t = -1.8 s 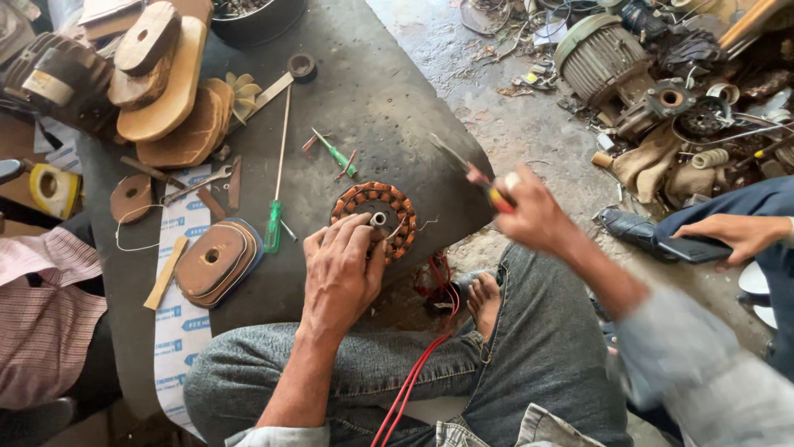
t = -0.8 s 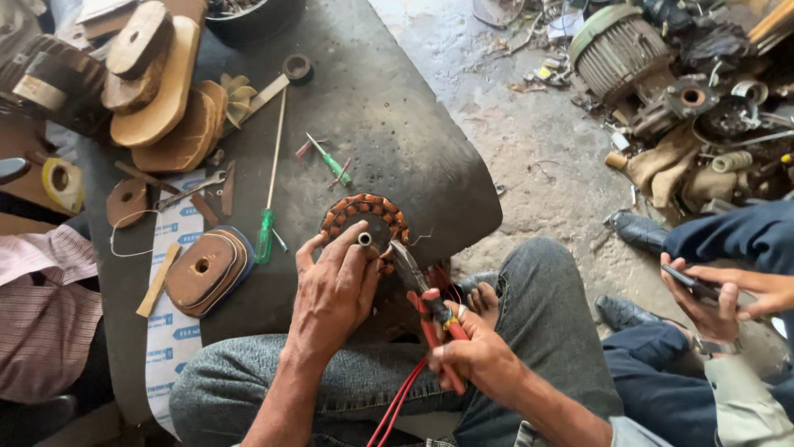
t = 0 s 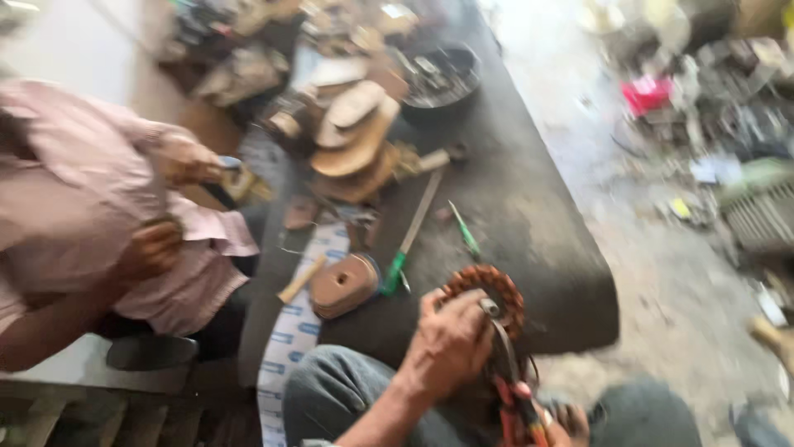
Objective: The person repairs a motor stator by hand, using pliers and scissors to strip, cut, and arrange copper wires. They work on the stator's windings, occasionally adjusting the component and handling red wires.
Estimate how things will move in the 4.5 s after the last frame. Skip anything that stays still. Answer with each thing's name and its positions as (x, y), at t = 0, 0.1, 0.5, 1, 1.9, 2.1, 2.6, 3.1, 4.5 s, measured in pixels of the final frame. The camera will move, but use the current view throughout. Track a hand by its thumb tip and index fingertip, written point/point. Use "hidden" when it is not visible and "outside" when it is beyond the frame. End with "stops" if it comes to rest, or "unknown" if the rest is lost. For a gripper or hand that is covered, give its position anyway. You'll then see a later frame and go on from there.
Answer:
red-handled pliers: (516, 387) (511, 390) (456, 345) (457, 339) (454, 330) (451, 333) (448, 329) (441, 326) (446, 374)
copper-wound motor stator: (481, 304) (486, 315) (415, 270) (420, 264) (430, 263) (427, 268) (423, 269) (426, 262) (431, 271)
left hand: (492, 323)/(488, 302) (495, 335)/(490, 319) (426, 299)/(420, 287) (426, 294)/(424, 282) (437, 295)/(434, 286) (437, 296)/(434, 285) (427, 298)/(426, 280) (432, 288)/(425, 275) (426, 317)/(432, 302)
right hand: (437, 372)/(420, 338) (434, 364)/(417, 330) (462, 389)/(439, 349) (461, 380)/(448, 333) (436, 371)/(437, 366) (437, 372)/(437, 345) (431, 368)/(431, 362) (432, 359)/(433, 320) (453, 411)/(445, 388)

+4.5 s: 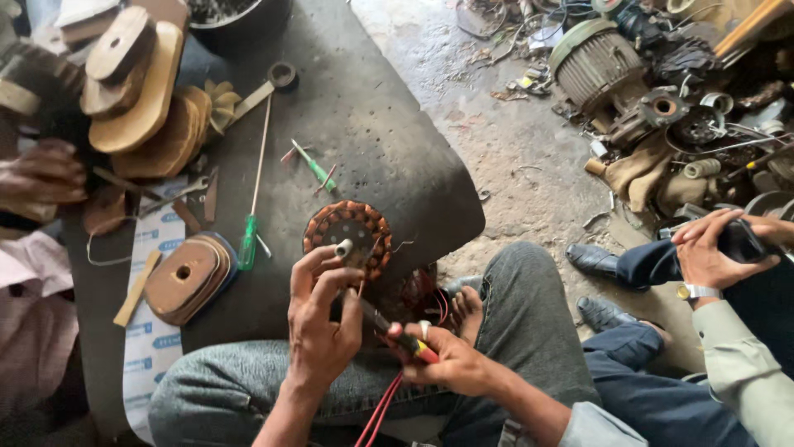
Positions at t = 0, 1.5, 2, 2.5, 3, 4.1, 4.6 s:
red-handled pliers: (397, 335) (373, 146) stops
copper-wound motor stator: (347, 241) (339, 230) (341, 231) (353, 226) (358, 224) (309, 217) (336, 233)
left hand: (352, 291)/(355, 274) (367, 248)/(361, 241) (374, 254)/(367, 242) (376, 249)/(377, 241) (383, 247)/(380, 238) (390, 258)/(393, 248) (363, 258)/(365, 247)
right hand: (406, 373)/(394, 352) (395, 253)/(373, 236) (388, 251)/(386, 240) (399, 249)/(399, 242) (398, 246)/(403, 242) (343, 248)/(344, 235) (381, 248)/(385, 243)

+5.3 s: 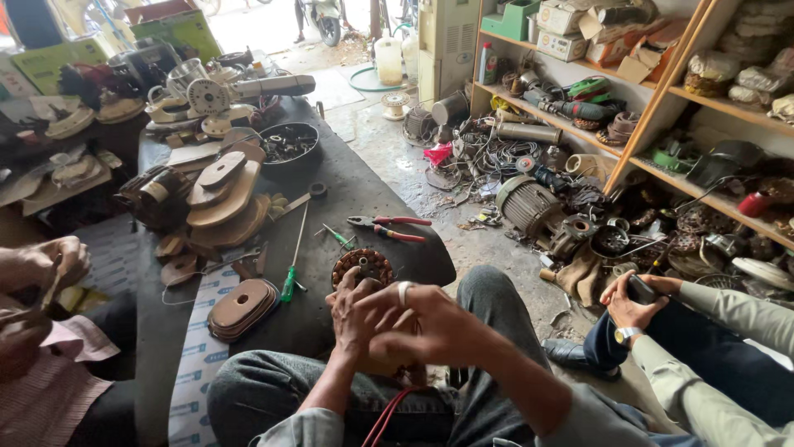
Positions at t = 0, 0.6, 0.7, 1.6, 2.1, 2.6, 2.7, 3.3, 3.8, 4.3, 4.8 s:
copper-wound motor stator: (362, 274) (365, 281) (365, 281) (362, 279) (365, 276) (366, 275) (367, 275) (369, 272) (361, 256) (356, 261) (352, 262)
left hand: (390, 303)/(379, 283) (379, 298)/(378, 292) (383, 297)/(382, 288) (377, 295)/(376, 287) (379, 291)/(375, 285) (387, 293)/(377, 284) (387, 292)/(379, 285) (392, 311)/(389, 301) (365, 287)/(357, 280) (362, 267)/(360, 246) (355, 275)/(360, 251)
right hand: (370, 342)/(357, 307) (392, 302)/(386, 287) (393, 298)/(388, 287) (393, 293)/(383, 281) (395, 293)/(390, 288) (392, 290)/(391, 285) (393, 292)/(389, 285) (399, 285)/(396, 282) (456, 330)/(449, 323) (404, 311)/(399, 294) (387, 294)/(384, 284)

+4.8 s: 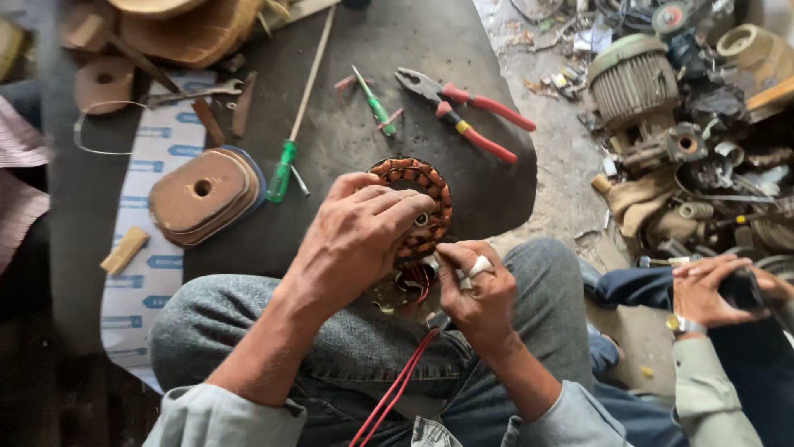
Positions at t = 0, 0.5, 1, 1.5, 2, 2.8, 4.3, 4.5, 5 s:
red-handled pliers: (457, 107) (457, 107) (457, 107) (457, 107) (457, 107) (457, 107) (437, 338) (433, 317) (431, 306)
copper-wound motor stator: (403, 206) (414, 208) (414, 207) (412, 214) (312, 231) (391, 209) stops
left hand: (404, 234)/(425, 201) (366, 226)/(372, 200) (388, 271)/(404, 251) (382, 260)/(396, 247) (416, 253)/(419, 238) (377, 275)/(370, 267) (363, 268)/(359, 259) (362, 267)/(360, 267) (362, 271)/(355, 268)
right hand: (438, 257)/(440, 246) (435, 269)/(441, 265) (432, 382)/(432, 370) (430, 326)/(429, 310) outside/(442, 420) (471, 302)/(477, 285) (459, 385)/(439, 358) (448, 357)/(425, 319) (445, 346)/(425, 317)

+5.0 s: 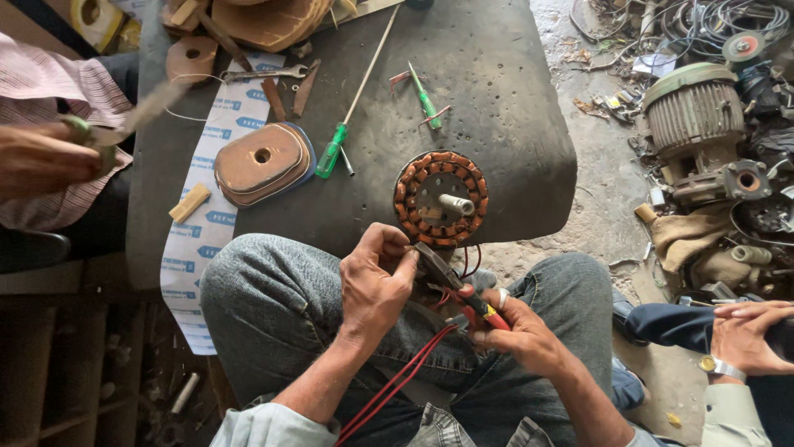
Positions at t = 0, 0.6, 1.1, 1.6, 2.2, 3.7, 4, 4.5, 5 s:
red-handled pliers: (469, 297) (487, 309) (486, 297) (700, 289) (516, 143) (509, 140) stops
left hand: (412, 250)/(406, 246) (490, 230)/(495, 177) (483, 189)/(456, 192) (471, 189)/(468, 177) (467, 223)/(456, 164) (422, 263)/(401, 218) (422, 264)/(403, 220) (450, 262)/(431, 242) (455, 250)/(450, 233)
right hand: (478, 337)/(461, 307) (499, 326)/(498, 321) (503, 329)/(481, 304) (631, 301)/(649, 308) (523, 199)/(531, 172) (481, 252)/(478, 254) (490, 249)/(487, 252) (479, 245)/(480, 234) (479, 246)/(476, 243)

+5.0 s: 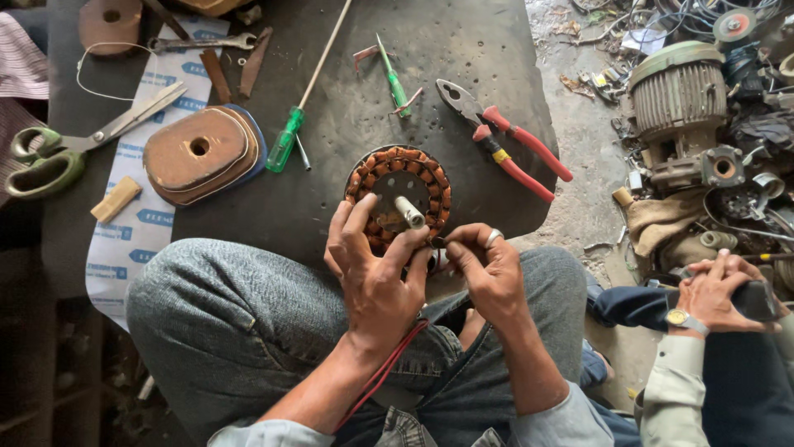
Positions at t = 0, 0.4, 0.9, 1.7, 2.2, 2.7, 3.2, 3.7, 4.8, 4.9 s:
left hand: (428, 254)/(423, 237) (424, 259)/(433, 255) (409, 252)/(391, 225) (404, 252)/(384, 223) (426, 260)/(402, 232) (435, 245)/(417, 231) (430, 244)/(419, 232) (431, 256)/(410, 218) (406, 250)/(408, 206) (404, 253)/(409, 206)
right hand: (454, 246)/(451, 242) (457, 249)/(465, 241) (436, 253)/(437, 249) (427, 247)/(432, 246) (437, 253)/(444, 248) (448, 236)/(447, 218) (443, 223)/(447, 212) (531, 250)/(532, 244) (451, 232)/(442, 226) (451, 235)/(448, 236)

